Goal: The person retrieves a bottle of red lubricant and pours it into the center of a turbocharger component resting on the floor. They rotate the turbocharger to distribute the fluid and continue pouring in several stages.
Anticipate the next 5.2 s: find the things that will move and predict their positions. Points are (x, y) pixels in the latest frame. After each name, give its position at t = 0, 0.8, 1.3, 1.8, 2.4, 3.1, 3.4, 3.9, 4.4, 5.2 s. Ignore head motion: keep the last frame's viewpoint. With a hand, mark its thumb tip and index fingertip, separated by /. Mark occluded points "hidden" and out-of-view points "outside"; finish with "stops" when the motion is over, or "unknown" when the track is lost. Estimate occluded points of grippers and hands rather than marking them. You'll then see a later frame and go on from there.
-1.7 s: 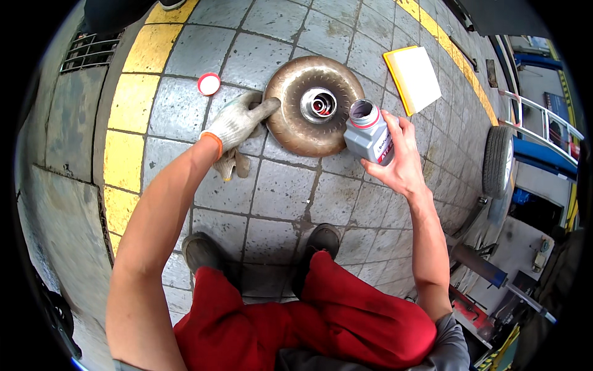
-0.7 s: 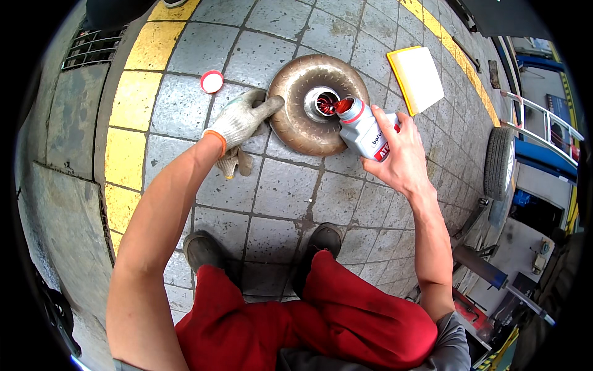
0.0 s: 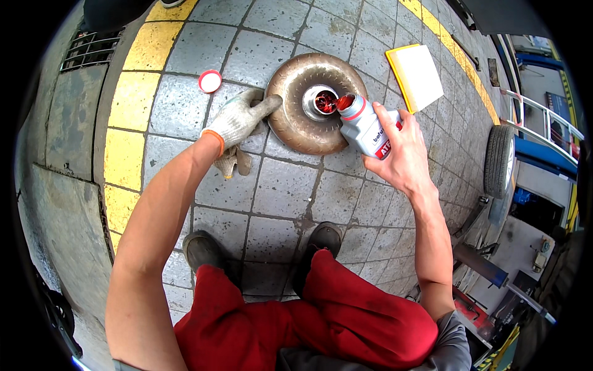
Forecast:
grey plastic lubricant bottle: (368, 129) (368, 129) (369, 129) (370, 126) (401, 130) (402, 137) stops
right hand: (373, 156)/(377, 104) (374, 157)/(376, 104) (374, 157)/(377, 104) (369, 154)/(386, 99) (386, 145)/(424, 117) (387, 139)/(426, 138) stops

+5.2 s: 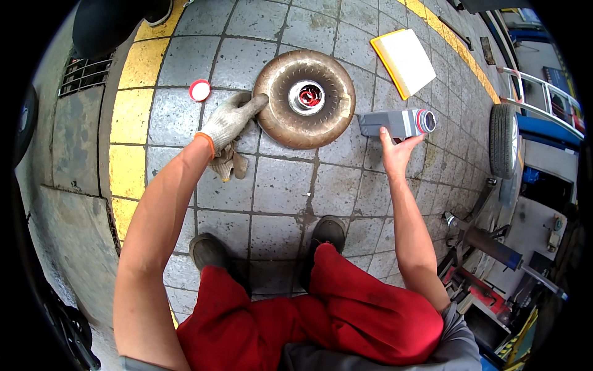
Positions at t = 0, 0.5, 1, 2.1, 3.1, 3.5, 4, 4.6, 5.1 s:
left hand: (267, 98)/(249, 99) (274, 93)/(257, 104) (275, 89)/(252, 99) (277, 85)/(256, 99) (280, 85)/(250, 91) (283, 85)/(251, 90) (276, 93)/(254, 93) (265, 92)/(249, 96) (264, 92)/(248, 92)

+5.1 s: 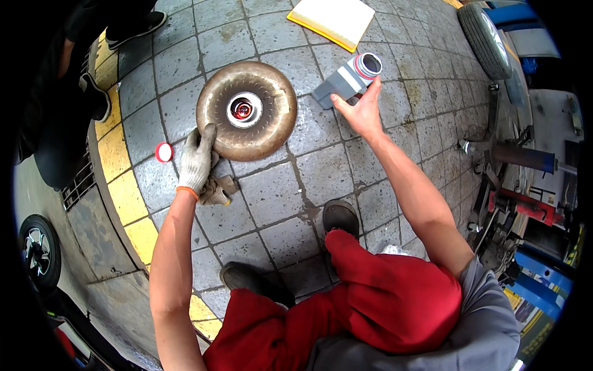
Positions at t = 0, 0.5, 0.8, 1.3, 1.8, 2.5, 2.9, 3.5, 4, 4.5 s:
left hand: (212, 124)/(206, 128) (213, 123)/(207, 128) (213, 123)/(207, 128) (213, 123)/(207, 128) (214, 124)/(207, 128) (218, 131)/(202, 132) (289, 183)/(255, 143) (250, 188)/(241, 199) (246, 179)/(241, 195) (245, 179)/(240, 193)

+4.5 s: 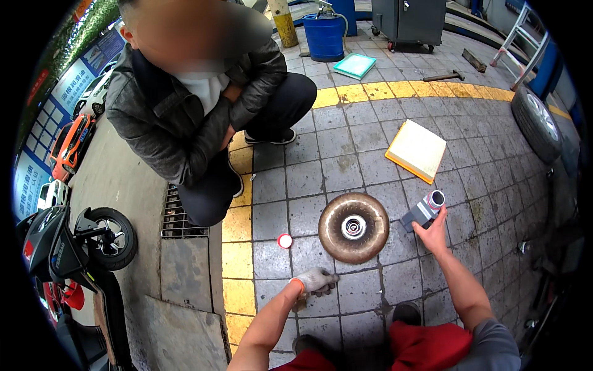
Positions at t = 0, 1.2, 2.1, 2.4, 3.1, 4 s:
left hand: (339, 277)/(331, 287) (312, 233)/(315, 219) (375, 285)/(372, 260) (372, 271)/(353, 245) (367, 288)/(354, 268) (381, 270)/(367, 251)

